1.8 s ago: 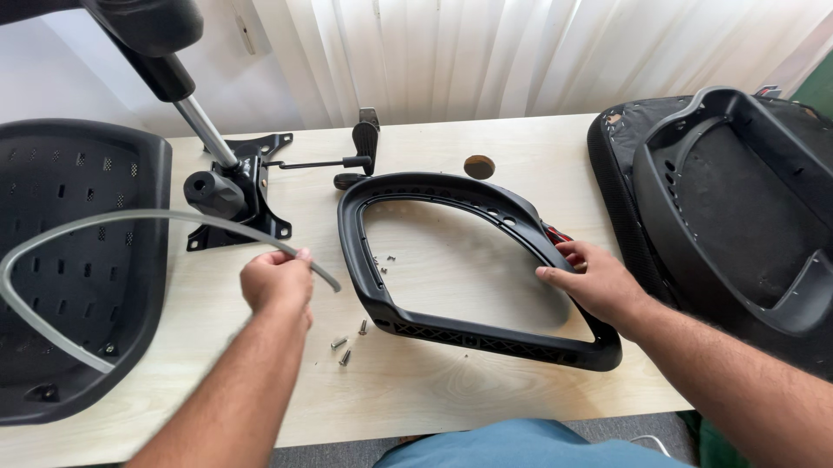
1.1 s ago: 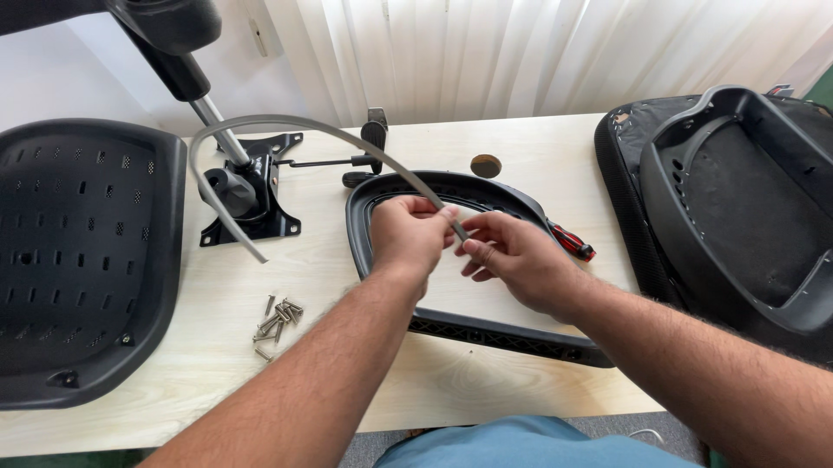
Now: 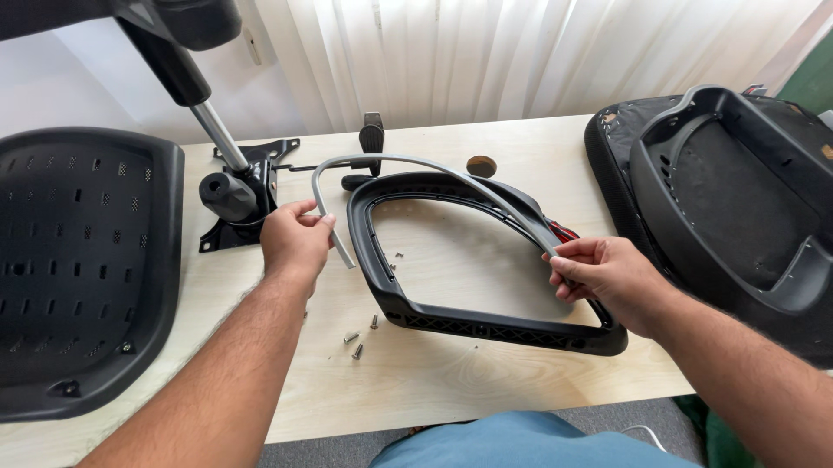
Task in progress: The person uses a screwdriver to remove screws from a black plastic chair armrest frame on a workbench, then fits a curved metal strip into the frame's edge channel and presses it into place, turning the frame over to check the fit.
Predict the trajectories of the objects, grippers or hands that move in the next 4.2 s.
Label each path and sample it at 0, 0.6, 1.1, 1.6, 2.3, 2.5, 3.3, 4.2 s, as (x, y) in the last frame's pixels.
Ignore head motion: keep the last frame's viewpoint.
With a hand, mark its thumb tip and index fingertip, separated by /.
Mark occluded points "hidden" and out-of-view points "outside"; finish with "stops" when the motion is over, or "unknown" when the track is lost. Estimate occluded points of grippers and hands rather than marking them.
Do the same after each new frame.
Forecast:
curved grey metal strip: (423, 161) (447, 192) (449, 196) (453, 194) (457, 195) stops
black plastic armrest frame: (482, 194) (482, 194) (482, 194) (482, 194) (482, 187) (484, 184) (498, 186) (497, 185)
left hand: (330, 219)/(315, 204) (370, 240)/(355, 233) (370, 242)/(357, 232) (379, 237)/(364, 227) (385, 241)/(368, 219) (379, 245)/(360, 218) (372, 249)/(351, 219) (381, 248)/(361, 215)
right hand: (556, 260)/(548, 261) (580, 267)/(582, 259) (567, 265)/(569, 252) (561, 259)/(556, 248) (558, 260)/(546, 246) stops

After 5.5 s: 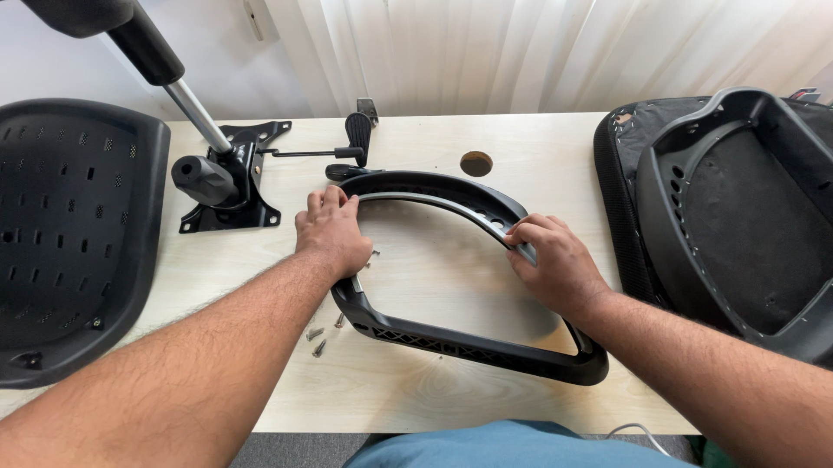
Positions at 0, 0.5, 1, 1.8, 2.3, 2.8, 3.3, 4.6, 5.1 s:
curved grey metal strip: (445, 203) (447, 204) (447, 207) (452, 209) (462, 213) stops
left hand: (352, 249)/(351, 201) (365, 250)/(372, 193) (364, 253)/(391, 197) (385, 258)/(425, 202) (391, 255)/(422, 201) (388, 253)/(422, 202) (386, 253)/(422, 202) stops
right hand: (510, 253)/(510, 246) (513, 263)/(489, 224) (508, 252)/(492, 235) (510, 261)/(479, 221) (529, 278)/(480, 227) (548, 304)/(482, 259) (581, 346)/(556, 328) (547, 351)/(529, 330) (508, 279)/(501, 234)

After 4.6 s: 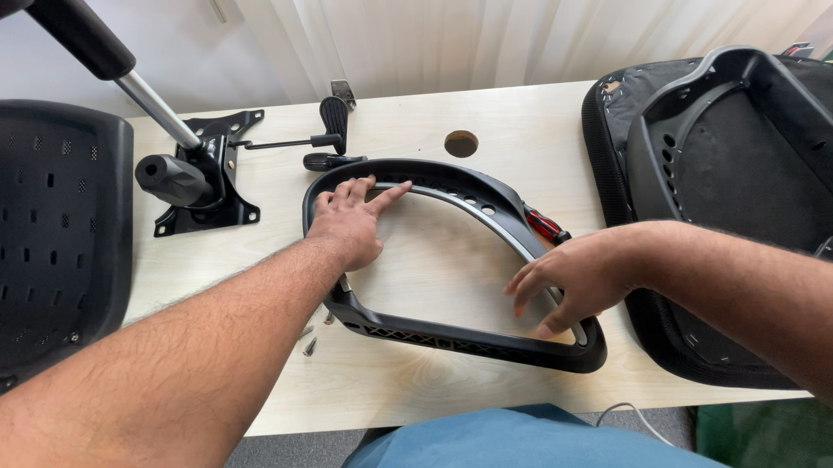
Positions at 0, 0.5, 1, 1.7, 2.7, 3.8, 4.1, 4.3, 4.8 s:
curved grey metal strip: (452, 199) (449, 194) (447, 196) (439, 194) (440, 187) (358, 172) hidden hidden hidden
black plastic armrest frame: (461, 183) (461, 180) (461, 181) (460, 181) (461, 174) (371, 216) (363, 223) (361, 222) (351, 213)
left hand: (366, 242)/(407, 186) (367, 240)/(408, 184) (364, 241)/(413, 189) (374, 248)/(412, 187) (355, 182)/(351, 145) (411, 233)/(452, 256) (392, 240)/(434, 263) (391, 243)/(430, 259) (380, 236)/(374, 250)
right hand: (543, 335)/(523, 314) (499, 263)/(490, 216) (511, 232)/(462, 200) (475, 226)/(456, 188) (480, 214)/(462, 183) (438, 258)/(413, 230) (421, 263)/(396, 247) (430, 261)/(410, 251) (530, 169)/(478, 199)

